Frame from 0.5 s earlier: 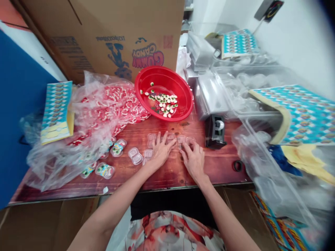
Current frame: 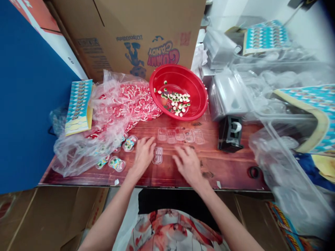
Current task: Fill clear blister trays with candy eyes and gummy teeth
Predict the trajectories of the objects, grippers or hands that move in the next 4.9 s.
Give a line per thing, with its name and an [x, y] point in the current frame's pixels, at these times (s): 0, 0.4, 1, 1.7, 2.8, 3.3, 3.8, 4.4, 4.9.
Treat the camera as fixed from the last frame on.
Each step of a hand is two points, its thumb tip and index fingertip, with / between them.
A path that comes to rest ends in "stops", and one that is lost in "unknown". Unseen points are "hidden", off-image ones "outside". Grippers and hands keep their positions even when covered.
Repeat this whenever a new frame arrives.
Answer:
clear blister tray: [158, 155] [157, 157] [179, 161] [184, 168] [183, 172] [184, 174] [182, 175] stops
clear blister tray: [145, 155] [146, 157] [151, 159] [159, 164] stops
left hand: [154, 143]/[157, 137] [148, 164]/[151, 155] [171, 155]/[171, 147] [184, 170]/[180, 154] [184, 173]/[180, 157] [184, 174]/[181, 158] [184, 176]/[181, 161] [182, 176]/[179, 160] [185, 178]/[181, 161]
right hand: [175, 154]/[174, 147] [156, 165]/[152, 158] [185, 161]/[181, 159] [184, 166]/[181, 169] [183, 169]/[182, 173] [183, 170]/[183, 173] [181, 171]/[181, 175] stops

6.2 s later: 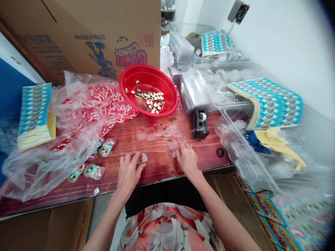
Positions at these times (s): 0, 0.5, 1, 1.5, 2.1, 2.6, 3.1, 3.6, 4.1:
clear blister tray: [140, 160] [151, 158] [151, 158] [149, 157] [147, 157] [145, 159] [143, 158] [144, 152] [143, 151]
left hand: [144, 162]/[143, 153] [153, 163]/[153, 157] [153, 162]/[155, 158] [152, 163]/[151, 158] [150, 163]/[150, 159] [150, 164]/[148, 160] [146, 158]/[145, 155] [141, 155]/[141, 150] [157, 161]/[161, 154]
right hand: [180, 149]/[178, 149] [153, 160]/[150, 159] [154, 159]/[154, 161] [158, 154]/[155, 157] [148, 158]/[147, 160] [146, 161]/[147, 161] [155, 154]/[152, 157] [163, 159]/[159, 157] [172, 154]/[170, 147]

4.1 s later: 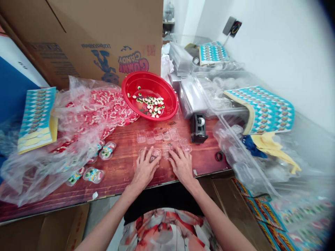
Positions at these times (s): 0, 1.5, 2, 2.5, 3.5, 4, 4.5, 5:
clear blister tray: [184, 146] [175, 148] stops
clear blister tray: [175, 147] [166, 150] stops
clear blister tray: [166, 151] [156, 153] stops
clear blister tray: [155, 153] [145, 155] stops
clear blister tray: [143, 154] [134, 157] stops
clear blister tray: hidden hidden hidden [278, 141] [190, 162] [189, 159] [193, 158] [184, 163]
left hand: [156, 164]/[161, 157] [145, 167]/[148, 161] [147, 171]/[152, 166] [174, 170]/[177, 168] [180, 163]/[178, 162] [182, 164]/[178, 163] [174, 161]/[176, 160] [178, 163]/[176, 159]
right hand: [171, 157]/[169, 151] [249, 151]/[246, 144] [245, 147]/[241, 145] [286, 132]/[280, 128] [207, 148]/[205, 142] [195, 155]/[192, 157] [193, 163]/[197, 156] [187, 169]/[185, 165]

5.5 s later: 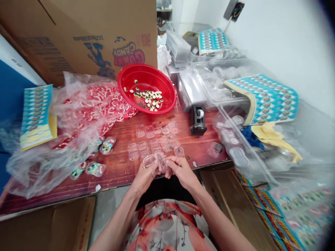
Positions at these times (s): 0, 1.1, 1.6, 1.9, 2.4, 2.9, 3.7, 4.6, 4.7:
clear blister tray: [162, 164] [169, 158] [169, 160] [169, 160] [169, 161] [173, 161] stops
clear blister tray: hidden [144, 166] [146, 166] [146, 168] [154, 169] [156, 166] [161, 165] [163, 164] [163, 164]
right hand: [165, 160]/[164, 168] [167, 161]/[164, 161] [154, 168]/[152, 168] [153, 173]/[152, 173] [171, 164]/[168, 163] [178, 160]/[174, 159] [166, 166]/[163, 163] [146, 171]/[144, 175] [146, 172]/[144, 175]

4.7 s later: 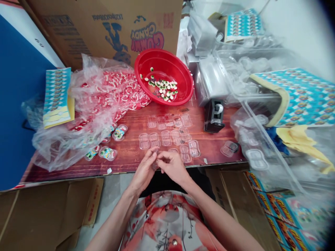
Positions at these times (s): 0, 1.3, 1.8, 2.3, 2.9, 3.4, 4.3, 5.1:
clear plastic bag of gummy teeth: [100, 106] [100, 106] [100, 106] [100, 106] [100, 106] [92, 108] [93, 101] [91, 102]
left hand: [157, 154]/[159, 149] [151, 155]/[152, 150] [151, 157]/[151, 152] [132, 156]/[137, 155] [128, 151]/[129, 149] [87, 136]/[85, 130] [38, 115]/[43, 115] [41, 121]/[45, 122]
right hand: [158, 161]/[155, 164] [151, 162]/[146, 163] [149, 164]/[148, 167] [153, 162]/[152, 166] [157, 169]/[152, 165] [158, 159]/[153, 156] [116, 137]/[110, 136] [110, 141]/[106, 141]

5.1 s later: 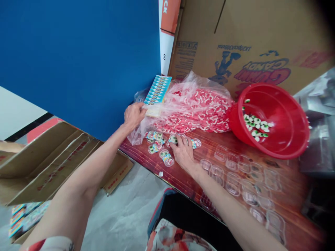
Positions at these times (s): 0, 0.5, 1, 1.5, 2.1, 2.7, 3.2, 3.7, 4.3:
clear plastic bag of gummy teeth: [181, 109] [180, 109] [180, 109] [181, 109] [181, 109] [183, 111] [194, 118] stops
clear blister tray: [206, 167] [206, 167] [206, 167] [206, 167] [206, 167] [206, 167] [206, 167] [206, 167] [206, 158]
filled candy pack with colorful label: [166, 158] [166, 158] [166, 158] [166, 158] [166, 158] [169, 161] [174, 161] stops
left hand: [145, 109]/[144, 110] [144, 106]/[143, 105] [141, 101]/[141, 99] [141, 97]/[142, 94] [141, 100]/[142, 97] [153, 129]/[148, 120] [223, 183]/[221, 181] [224, 185]/[220, 176] [216, 157]/[216, 160]
right hand: [174, 147]/[169, 144] [159, 159]/[157, 150] [155, 145]/[155, 138] [158, 143]/[158, 134] [164, 144]/[162, 139] [177, 171]/[172, 166] [223, 195]/[215, 189] [225, 194]/[221, 200] [224, 181]/[217, 182]

